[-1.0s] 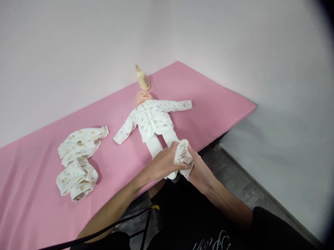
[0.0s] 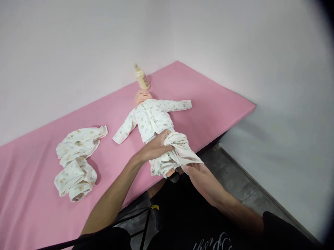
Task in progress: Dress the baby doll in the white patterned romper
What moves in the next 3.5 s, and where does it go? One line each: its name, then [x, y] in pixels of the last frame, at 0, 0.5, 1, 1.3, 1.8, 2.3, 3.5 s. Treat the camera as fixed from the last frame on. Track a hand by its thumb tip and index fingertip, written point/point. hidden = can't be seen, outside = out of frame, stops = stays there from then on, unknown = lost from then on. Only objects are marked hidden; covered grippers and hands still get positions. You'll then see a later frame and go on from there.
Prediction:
white patterned romper pants: [173, 155] [169, 153] [168, 153] [169, 154] [169, 155] [171, 156] [167, 149]
left hand: [174, 147]/[175, 140] [170, 141]/[171, 136] [168, 140]/[167, 136] [152, 151]/[152, 147] [154, 158]/[154, 158] [155, 162]/[154, 156] [148, 151]/[148, 146]
right hand: [184, 165]/[180, 151] [188, 160]/[186, 146] [182, 163]/[181, 150] [191, 151]/[185, 144] [184, 142]/[177, 141] [184, 144]/[182, 144] [155, 136]/[156, 136]

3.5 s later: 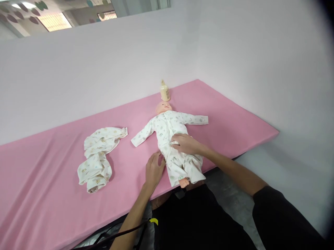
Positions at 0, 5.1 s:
white patterned romper pants: [181, 160] [178, 149]
right hand: [172, 145]/[173, 145] [190, 135]/[190, 136]

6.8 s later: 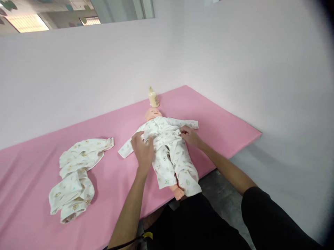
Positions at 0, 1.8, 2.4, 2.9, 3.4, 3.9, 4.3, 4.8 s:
left hand: [151, 136]/[145, 132] [167, 126]/[169, 128] [165, 127]/[164, 124] [151, 133]/[150, 134] [148, 133]/[149, 134] [155, 127]/[150, 128] [148, 127]/[147, 125] [143, 133]/[145, 131]
right hand: [181, 135]/[181, 135] [169, 119]/[171, 126] [170, 122]/[169, 128] [173, 126]/[174, 128] [158, 133]/[155, 134] [166, 123]/[166, 120] [165, 123]/[164, 118] [167, 121]/[168, 121]

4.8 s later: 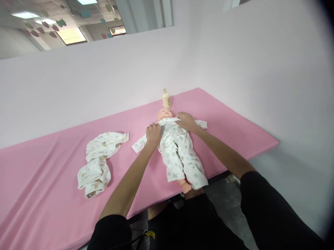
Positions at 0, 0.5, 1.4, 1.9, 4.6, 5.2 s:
left hand: [155, 130]/[157, 128] [151, 133]/[152, 132] [151, 144]/[151, 140] [152, 148]/[153, 144] [151, 128]/[157, 124] [150, 127]/[158, 124]
right hand: [178, 120]/[178, 120] [171, 129]/[172, 128] [162, 135]/[159, 136] [160, 132]/[160, 134] [169, 179]/[166, 172] [177, 198]/[178, 200]

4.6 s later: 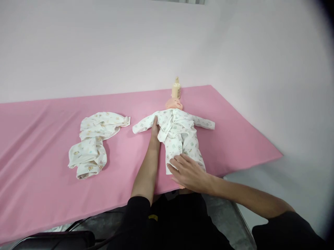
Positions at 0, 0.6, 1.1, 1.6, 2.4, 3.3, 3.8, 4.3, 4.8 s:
white patterned romper pants: [183, 147] [182, 153] [181, 152] [182, 157] [181, 156] [184, 163] stops
left hand: [157, 116]/[164, 114] [157, 116]/[165, 114] [157, 116]/[164, 114] [157, 116]/[165, 115] [159, 119]/[166, 119] [164, 137]/[163, 134] [160, 146]/[163, 142] [162, 179]/[160, 167] [182, 200]/[182, 196]
right hand: [172, 174]/[171, 166] [180, 195]/[180, 197] [177, 182]/[175, 173] [167, 122]/[164, 123] [193, 129]/[188, 121] [196, 131]/[197, 128] [200, 146]/[203, 151] [208, 157]/[206, 153] [209, 165]/[206, 161]

